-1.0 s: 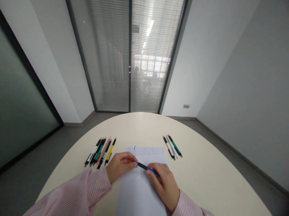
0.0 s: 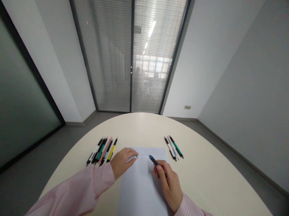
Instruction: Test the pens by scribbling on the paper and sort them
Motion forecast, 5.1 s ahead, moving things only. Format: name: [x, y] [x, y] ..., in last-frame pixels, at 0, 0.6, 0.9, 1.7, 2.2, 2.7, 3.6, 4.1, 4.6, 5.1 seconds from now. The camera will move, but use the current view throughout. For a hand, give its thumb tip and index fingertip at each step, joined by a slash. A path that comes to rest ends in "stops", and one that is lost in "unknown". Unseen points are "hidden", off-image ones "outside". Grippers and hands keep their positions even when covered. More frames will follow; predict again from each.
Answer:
blue pen with black grip: [157, 164] [152, 165] [150, 167] [149, 167] [148, 167] [148, 166] [148, 166] [154, 160] [171, 152] [170, 152]
silver pen tip cone: [137, 157] [137, 158] [138, 161] [137, 163] [136, 163] [136, 163] [135, 161] [139, 166] [160, 165] [160, 168]
left hand: [135, 158]/[139, 156] [136, 159]/[137, 158] [137, 162]/[137, 159] [138, 165]/[138, 163] [137, 165]/[136, 162] [136, 165]/[135, 163] [136, 163]/[133, 162] [139, 169]/[139, 163] [139, 183]/[141, 182] [139, 184]/[141, 184]
right hand: [158, 167]/[154, 169] [152, 168]/[150, 167] [150, 169]/[149, 169] [151, 170]/[149, 165] [152, 170]/[150, 168] [153, 169]/[150, 169] [153, 169]/[153, 167] [164, 153]/[161, 152] [180, 135]/[180, 150] [177, 134]/[174, 146]

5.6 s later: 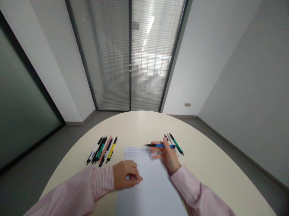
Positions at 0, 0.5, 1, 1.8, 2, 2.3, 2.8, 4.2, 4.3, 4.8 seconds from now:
blue pen with black grip: [159, 146] [163, 149] [162, 150] [162, 149] [161, 149] [171, 149] [160, 154] [179, 143] [179, 143] [179, 145]
silver pen tip cone: [146, 145] hidden hidden hidden hidden hidden [152, 175] hidden hidden hidden
right hand: [160, 139]/[154, 145] [150, 148]/[156, 155] [151, 148]/[155, 155] [153, 148]/[156, 155] [152, 149]/[156, 155] [157, 141]/[153, 148] [175, 137]/[158, 150] [184, 147]/[183, 147] stops

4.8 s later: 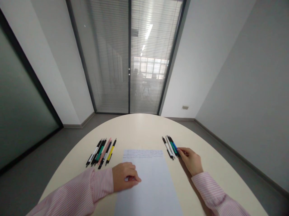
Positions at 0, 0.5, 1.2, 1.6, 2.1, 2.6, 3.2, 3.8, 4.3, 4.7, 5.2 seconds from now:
yellow pen with black grip: [111, 152] [111, 152] [112, 157] [118, 156] [146, 157] [149, 159] [153, 165] stops
dark metal pen tip cone: hidden hidden hidden [123, 137] [134, 155] [135, 160] [138, 164] [137, 167] [137, 164] stops
left hand: [138, 182]/[139, 182] [138, 179]/[138, 180] [118, 146]/[119, 142] [121, 146]/[122, 141] [137, 159]/[135, 156] [138, 164]/[137, 161] [137, 166]/[139, 166] [137, 166]/[137, 173] [137, 165]/[137, 167] [136, 165]/[138, 165] [136, 164]/[138, 164]
right hand: [179, 148]/[178, 149] [144, 181]/[147, 188] [145, 180]/[149, 187] [145, 177]/[149, 186] [156, 157]/[154, 155] [160, 156]/[158, 156] [152, 161]/[148, 162] [151, 164]/[148, 164] [152, 163]/[149, 162] stops

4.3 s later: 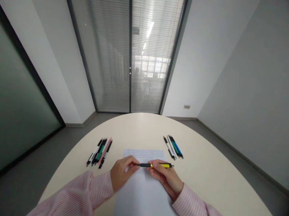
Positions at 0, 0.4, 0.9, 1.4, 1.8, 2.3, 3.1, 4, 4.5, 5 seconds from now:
yellow pen with black grip: [155, 166] [155, 165] [155, 165] [155, 165] [156, 165] [159, 165] [161, 164] [162, 170] [169, 164] [170, 164]
small metal pen spring: hidden hidden hidden hidden hidden hidden hidden [142, 170] [139, 164] [138, 163]
left hand: [138, 165]/[138, 167] [137, 165]/[139, 165] [137, 164]/[139, 164] [137, 163]/[139, 166] [136, 161]/[137, 166] [137, 165]/[138, 164] [130, 164]/[137, 152] [139, 168]/[141, 169] [136, 164]/[135, 169] [136, 166]/[135, 169]
right hand: [153, 163]/[150, 163] [154, 163]/[151, 162] [154, 163]/[151, 162] [154, 163]/[151, 161] [154, 162]/[151, 161] [155, 163]/[155, 164] [156, 161]/[157, 163] [154, 166]/[153, 168] [161, 157]/[160, 160] [161, 157]/[159, 159]

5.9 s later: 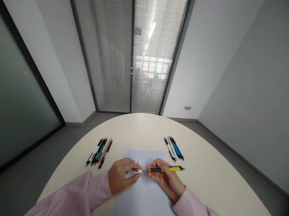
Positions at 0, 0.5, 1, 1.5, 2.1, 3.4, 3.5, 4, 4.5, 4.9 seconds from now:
yellow pen with black grip: [166, 169] [173, 165] [176, 164] [173, 164] [152, 173] [150, 173] [150, 173] [150, 173] [156, 164] [161, 161]
thin dark ink refill: [144, 171] [144, 164] [142, 171] [141, 171] [141, 171] [141, 171] [141, 171] [141, 171] [141, 171] [145, 176]
left hand: [140, 172]/[141, 172] [133, 164]/[134, 169] [134, 179]/[134, 184] [137, 182]/[133, 185] [142, 190]/[132, 195] outside outside [135, 214]/outside [138, 181]/[135, 179] [137, 174]/[139, 177]
right hand: [156, 161]/[154, 167] [166, 154]/[164, 158] [168, 156]/[168, 155] [162, 158]/[164, 156] [155, 172]/[145, 163] outside [135, 213]/outside [144, 175]/[147, 179] [154, 167]/[159, 159] [158, 165]/[161, 157]

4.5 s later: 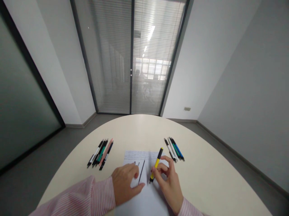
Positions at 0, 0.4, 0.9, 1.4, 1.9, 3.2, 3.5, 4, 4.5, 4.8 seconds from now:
yellow pen with black grip: [157, 164] [161, 162] [160, 164] [157, 168] [156, 169] [156, 166] [156, 166] [155, 166] [157, 166] [162, 173]
thin dark ink refill: [142, 172] [146, 177] [144, 165] [136, 153] [134, 153] [144, 155] [143, 154] [143, 155] [145, 154] [145, 164]
left hand: [139, 182]/[136, 180] [138, 175]/[139, 178] [137, 159]/[134, 159] [127, 148]/[125, 148] [126, 148]/[123, 147] [140, 172]/[141, 170] [139, 168]/[140, 168] [138, 168]/[138, 173] [138, 169]/[146, 166] [137, 163]/[138, 162]
right hand: [154, 167]/[159, 160] [158, 165]/[161, 158] [158, 163]/[156, 171] [156, 166]/[151, 170] [155, 167]/[149, 171] [155, 168]/[152, 165] [155, 168]/[152, 165] [154, 168]/[152, 165] [156, 167]/[153, 164] [162, 174]/[158, 173]

